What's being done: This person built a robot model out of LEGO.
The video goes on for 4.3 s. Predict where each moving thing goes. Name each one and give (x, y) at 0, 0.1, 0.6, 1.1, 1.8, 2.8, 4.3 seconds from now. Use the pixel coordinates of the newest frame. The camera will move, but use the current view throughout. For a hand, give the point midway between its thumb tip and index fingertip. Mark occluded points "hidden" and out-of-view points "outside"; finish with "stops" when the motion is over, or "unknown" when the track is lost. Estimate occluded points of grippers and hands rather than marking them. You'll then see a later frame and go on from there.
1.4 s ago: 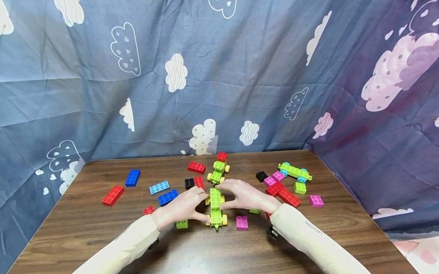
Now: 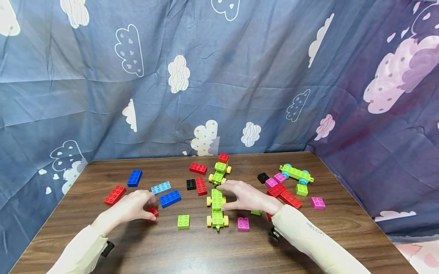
small red square brick: (153, 212) (153, 212) (153, 211) (152, 208) (172, 196) (209, 189) (215, 190)
left hand: (163, 212) (161, 214) (160, 215) (161, 211) (181, 198) (219, 190) (224, 190)
right hand: (226, 198) (226, 199) (226, 199) (226, 198) (230, 200) (232, 211) (230, 209)

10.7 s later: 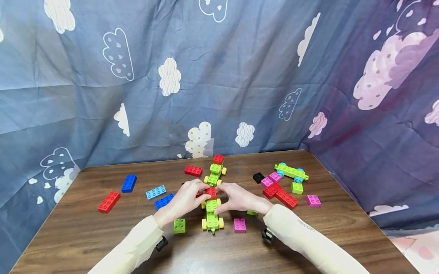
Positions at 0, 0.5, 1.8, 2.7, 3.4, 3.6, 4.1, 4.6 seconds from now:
right hand: (220, 203) (220, 202) (221, 201) (222, 200) (224, 199) (226, 199) (227, 198) (230, 197)

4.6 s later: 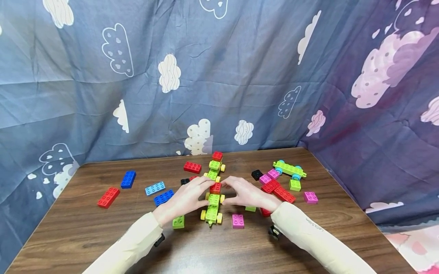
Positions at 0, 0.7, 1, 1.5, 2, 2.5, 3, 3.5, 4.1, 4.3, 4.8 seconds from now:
small red square brick: (215, 187) (219, 185) (219, 184) (222, 181) (226, 178) (229, 178) (232, 175) (234, 172) stops
lime green brick car with yellow wheels: (213, 205) (214, 203) (215, 201) (217, 198) (221, 194) (224, 194) (226, 191) (228, 187) stops
lime green brick car with red top and yellow wheels: (214, 169) (214, 169) (214, 169) (214, 169) (214, 169) (214, 169) (217, 163) stops
left hand: (220, 193) (222, 191) (223, 189) (225, 187) (229, 183) (232, 183) (234, 180) (236, 176) (225, 171) (211, 171) (175, 179)
right hand: (229, 194) (232, 192) (234, 192) (236, 194) (240, 196) (243, 208) (243, 212) (241, 215) (241, 218) stops

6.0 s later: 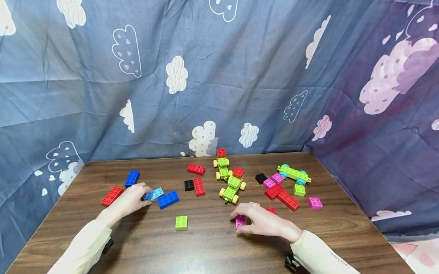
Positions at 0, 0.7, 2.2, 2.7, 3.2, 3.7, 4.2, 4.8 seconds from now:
light blue flat brick: (154, 195) (140, 210) (192, 245) (210, 235) (213, 228) (213, 223) (212, 221) (212, 219)
left hand: (158, 198) (145, 214) (195, 248) (213, 238) (215, 230) (214, 225) (213, 222) (212, 221)
right hand: (240, 226) (240, 226) (244, 224) (243, 224) (242, 224) (267, 200) (290, 197) (295, 204)

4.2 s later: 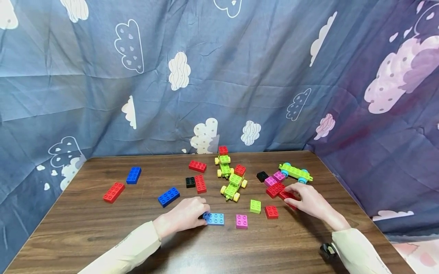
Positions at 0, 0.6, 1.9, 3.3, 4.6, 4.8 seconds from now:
long red brick: (290, 199) (293, 206) (291, 217) (242, 206) (222, 208) (223, 209)
right hand: (291, 196) (297, 203) (297, 216) (246, 206) (227, 210) (228, 210)

